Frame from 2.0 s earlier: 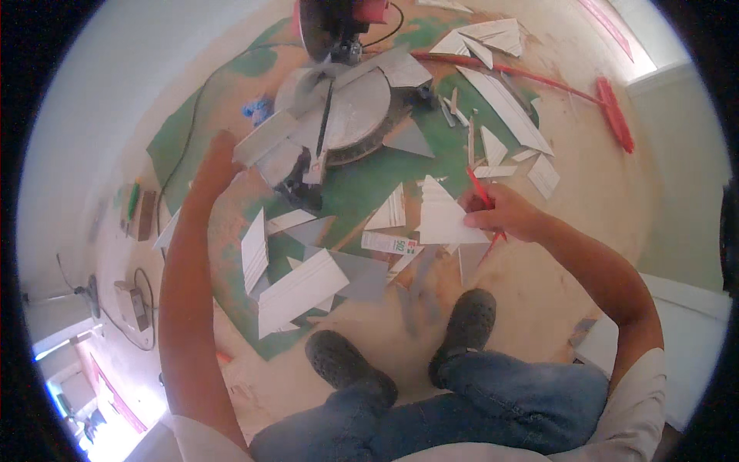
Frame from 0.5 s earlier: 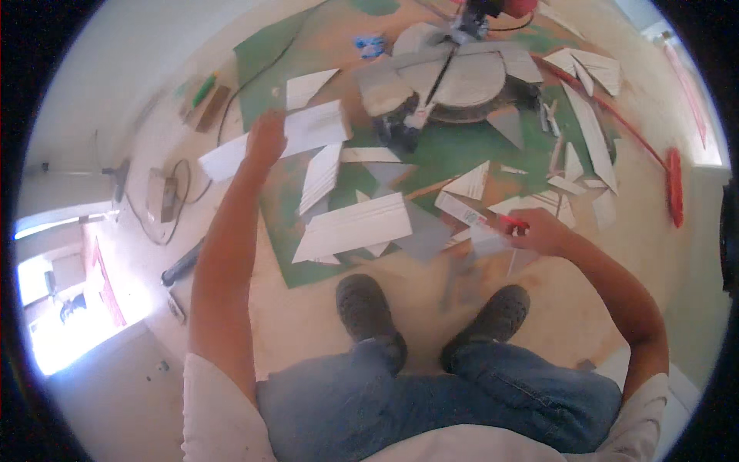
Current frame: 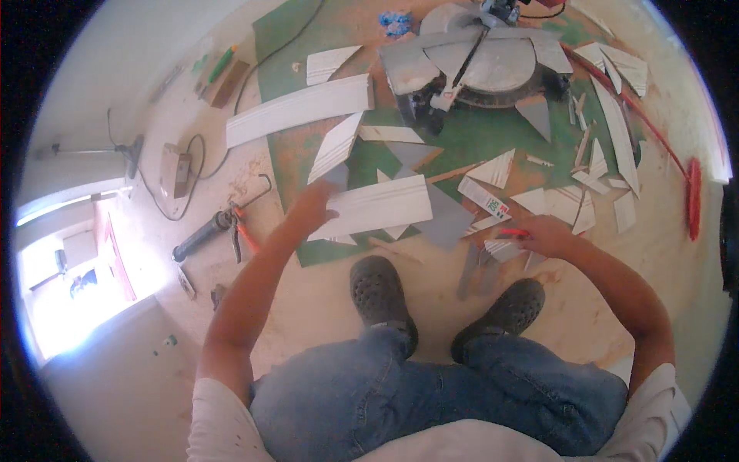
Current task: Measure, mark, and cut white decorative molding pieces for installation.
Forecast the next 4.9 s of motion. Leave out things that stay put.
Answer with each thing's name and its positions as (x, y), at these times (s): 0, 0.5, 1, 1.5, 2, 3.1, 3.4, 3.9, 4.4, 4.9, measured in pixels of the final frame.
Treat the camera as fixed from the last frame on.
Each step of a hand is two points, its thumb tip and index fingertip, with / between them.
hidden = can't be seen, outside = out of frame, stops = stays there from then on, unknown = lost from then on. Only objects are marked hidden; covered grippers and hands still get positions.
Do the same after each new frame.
red pencil: (513, 233) (509, 228) (492, 237) (563, 161) (561, 100) (533, 65) (535, 66) (526, 63) (533, 66) (533, 68)
white molding piece with angled end: (374, 207) (377, 214) (405, 186) (451, 158) (486, 100) (482, 59) (486, 60) (482, 55) (490, 55) (479, 60)
red and black miter saw: (502, 9) (502, 9) (502, 9) (502, 9) (502, 9) (502, 9) (502, 9) outside outside outside
left hand: (339, 219)/(337, 197) (342, 224)/(338, 204) (399, 217)/(400, 205) (369, 167)/(377, 162) (418, 118)/(415, 121) (323, 126)/(329, 129) outside unknown
right hand: (520, 244)/(510, 229) (521, 237)/(505, 224) (482, 259)/(474, 238) (541, 170)/(533, 160) (540, 101)/(537, 101) (516, 78)/(544, 66) stops

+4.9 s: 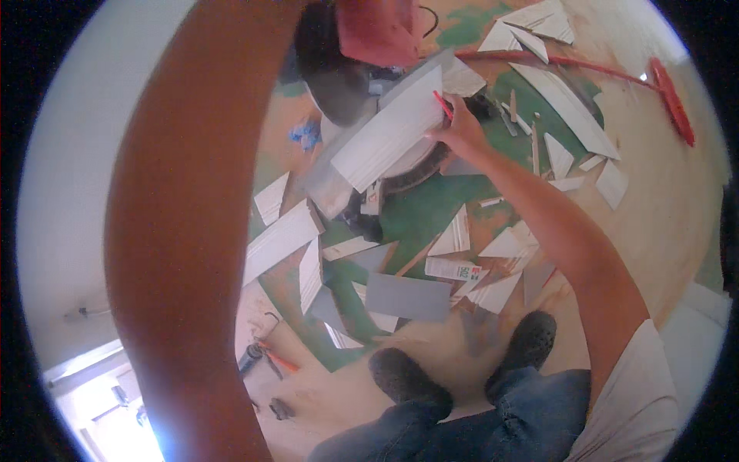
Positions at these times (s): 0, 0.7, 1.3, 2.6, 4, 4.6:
red pencil: (443, 105) hidden hidden hidden (402, 188) (370, 209)
white molding piece with angled end: (388, 133) (421, 136) (421, 134) (429, 141) (398, 143) (393, 144)
red and black miter saw: (358, 46) (451, 85) (458, 114) hidden hidden (450, 96)
left hand: outside (423, 44)/(427, 26) (423, 71)/(438, 41) unknown
right hand: (429, 134)/(448, 98) (436, 123)/(448, 102) (441, 119)/(441, 95) (437, 121)/(438, 89) (414, 185)/(403, 169) (390, 202)/(365, 189)

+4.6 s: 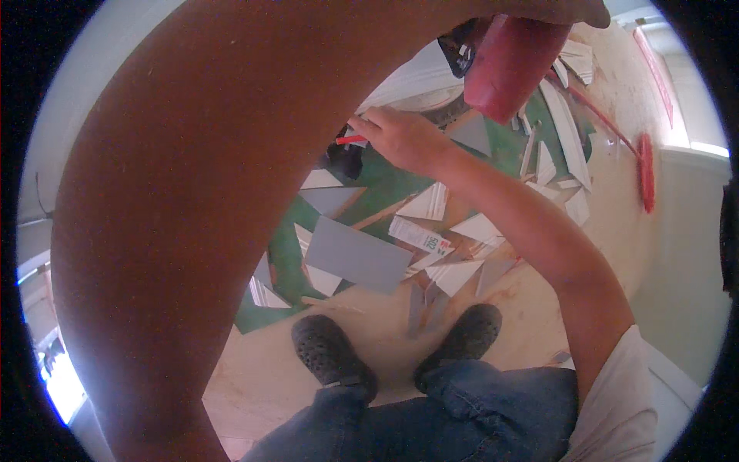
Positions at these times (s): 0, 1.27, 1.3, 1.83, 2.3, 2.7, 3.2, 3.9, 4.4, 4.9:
red pencil: (350, 140) hidden hidden hidden (491, 126) hidden hidden hidden hidden hidden
white molding piece with angled end: (410, 79) (409, 83) (417, 83) (418, 91) (431, 85) (428, 84) (414, 82) (422, 90) (359, 65) (349, 84)
red and black miter saw: (506, 60) (496, 79) (505, 81) (474, 96) (500, 78) (504, 74) (486, 92) (471, 114) (434, 97) (446, 34)
left hand: (547, 32)/(549, 15) (541, 41)/(554, 20) (543, 42)/(557, 22) (516, 41)/(532, 13) (529, 38)/(537, 13) (537, 29)/(553, 9) (542, 47)/(551, 13) (564, 91)/(554, 37) (563, 103)/(554, 32) (506, 119)/(505, 56)
right hand: (376, 139)/(353, 115) (470, 98)/(482, 84) (479, 90)/(493, 78) (461, 65)/(456, 74) (468, 73)/(468, 77) (474, 65)/(473, 62) (464, 75)/(464, 75) (465, 81)/(468, 79) (467, 81)/(471, 79) (457, 81)/(460, 82)

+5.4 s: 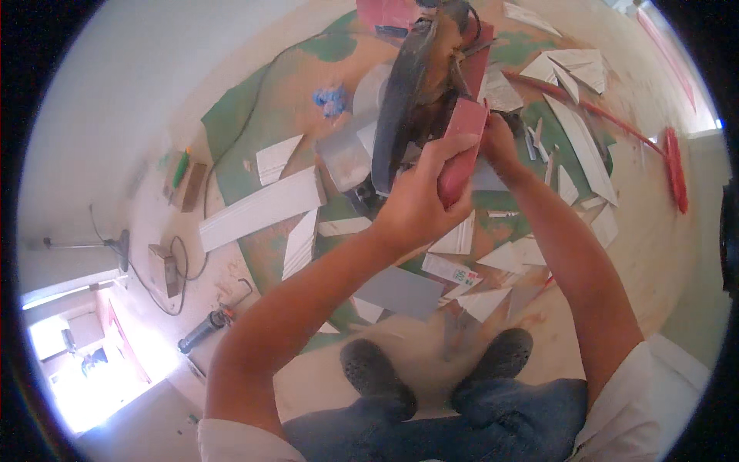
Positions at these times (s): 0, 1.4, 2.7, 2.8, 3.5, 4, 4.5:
red pencil: hidden (476, 108) (428, 195) (440, 190) (453, 224) (503, 195) hidden
white molding piece with angled end: (368, 139) (433, 116) (407, 237) (411, 226) (401, 240) (364, 182) (379, 150)
red and black miter saw: (433, 98) (463, 7) outside outside (445, 5) (445, 5) (461, 3)
left hand: (470, 192)/(461, 140) outside outside outside (341, 290)/(318, 263) (357, 232)/(340, 188) (371, 190)/(353, 153)
right hand: (468, 124)/(483, 125) (455, 119)/(461, 121) (418, 212)/(413, 206) (428, 204)/(425, 199) (427, 242)/(432, 238) (492, 189)/(490, 196) outside

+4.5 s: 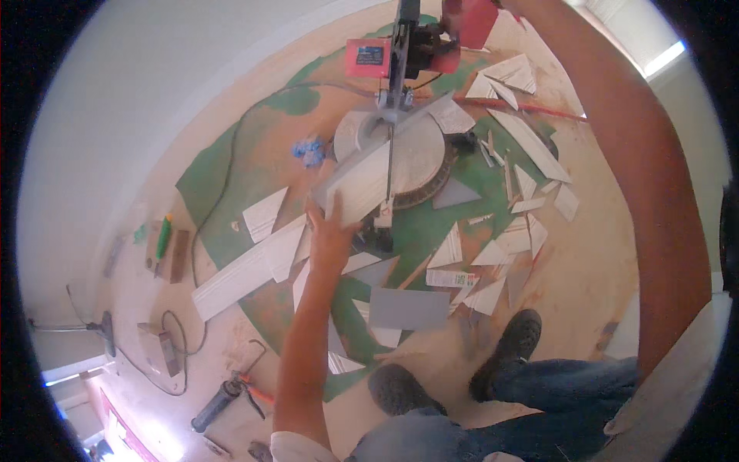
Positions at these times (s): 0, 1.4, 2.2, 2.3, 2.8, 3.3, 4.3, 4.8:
red pencil: hidden (508, 38) (525, 78) (527, 81) (526, 99) (520, 130) (512, 161) (506, 172)
red and black miter saw: (416, 44) (419, 103) (411, 122) (412, 120) (409, 127) (407, 136) (402, 144) (403, 144)
right hand: outside (459, 55)/(472, 44) (478, 89)/(501, 65) (479, 91)/(504, 66) (476, 104)/(503, 81) (472, 128)/(499, 104) (468, 152)/(496, 134) (463, 162)/(493, 141)

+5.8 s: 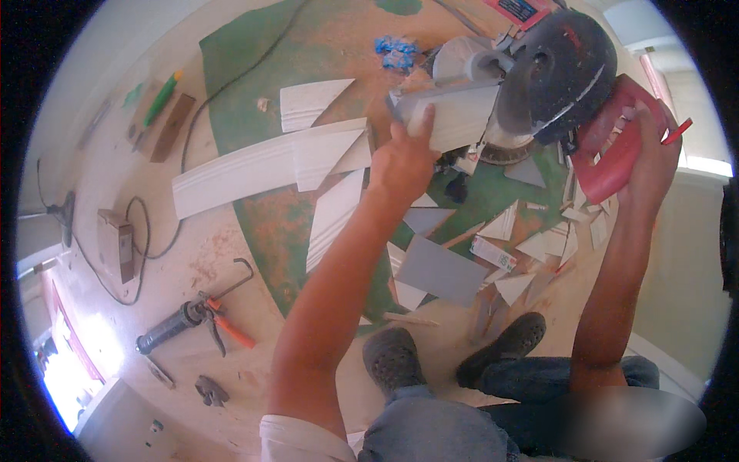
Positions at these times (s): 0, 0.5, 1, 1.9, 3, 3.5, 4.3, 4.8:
red pencil: (677, 132) (659, 160) (627, 188) hidden (500, 299) (559, 328) (675, 311) hidden
white molding piece with angled end: (457, 118) (459, 118) (460, 117) (465, 117) (366, 262) (338, 291) hidden hidden
small white mitered molding piece: (514, 288) (514, 288) (514, 288) (514, 288) (499, 282) (557, 300) (679, 293) hidden
red and black miter saw: (566, 89) (556, 98) (546, 104) (587, 50) (577, 27) stops
left hand: (436, 154)/(429, 109) (435, 153)/(428, 109) (436, 152)/(430, 107) (423, 156)/(416, 108) (315, 307)/(309, 276) (275, 318)/(267, 299) outside unknown
right hand: (641, 107)/(653, 102) (620, 132)/(636, 129) (591, 160)/(619, 163) unknown

